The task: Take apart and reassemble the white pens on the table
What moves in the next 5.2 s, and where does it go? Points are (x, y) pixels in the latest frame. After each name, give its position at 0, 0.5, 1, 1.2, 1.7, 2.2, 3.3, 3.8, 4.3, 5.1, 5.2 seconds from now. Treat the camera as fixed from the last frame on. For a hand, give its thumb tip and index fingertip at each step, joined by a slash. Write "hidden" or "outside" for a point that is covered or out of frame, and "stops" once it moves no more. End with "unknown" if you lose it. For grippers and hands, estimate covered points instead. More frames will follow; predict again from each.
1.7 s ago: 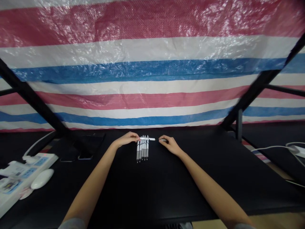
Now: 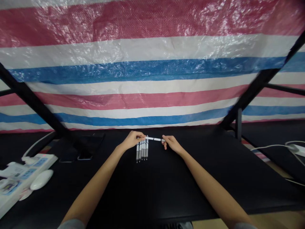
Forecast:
left hand: (146, 138)/(147, 138) (148, 137)/(148, 137) (149, 140)/(149, 134) (148, 137)/(148, 136) (148, 138)/(148, 134) (148, 139)/(149, 136) (149, 138)/(148, 136) (148, 140)/(147, 135) (150, 142)/(153, 136) (149, 139)/(151, 137) (148, 140)/(152, 138)

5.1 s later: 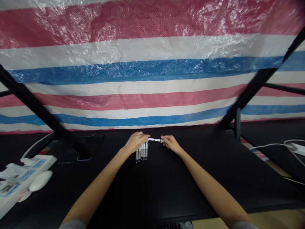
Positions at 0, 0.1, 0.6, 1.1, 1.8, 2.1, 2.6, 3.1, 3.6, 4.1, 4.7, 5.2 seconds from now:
white pen: (154, 140) (155, 140) (155, 139) (154, 139) (155, 138) (155, 137) (142, 138) (143, 140) (141, 140) (139, 141) (138, 143) (138, 149)
left hand: (148, 139)/(150, 137) (147, 140)/(151, 138) (148, 137)/(148, 135) (147, 139)/(149, 134) (148, 138)/(150, 135) (149, 135)/(148, 132) (141, 127)/(141, 125) (143, 128)/(143, 127) (142, 129)/(142, 126) (141, 128)/(141, 126) (139, 129)/(140, 127) (141, 135)/(142, 132)

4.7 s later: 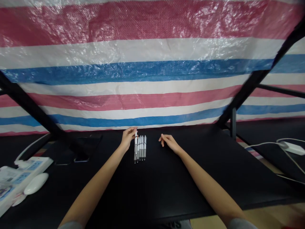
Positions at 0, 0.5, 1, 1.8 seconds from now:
white pen: (136, 143) (136, 149) (135, 150) (159, 149)
bunch of white pens with grey grips: (141, 149) (141, 149) (142, 148) (164, 146)
left hand: (137, 129)/(138, 128) (139, 136)/(140, 133) (131, 154)/(138, 143) (156, 151)/(156, 137)
right hand: (162, 134)/(159, 142) (161, 133)/(159, 142) (161, 133)/(159, 141) (172, 128)/(168, 135)

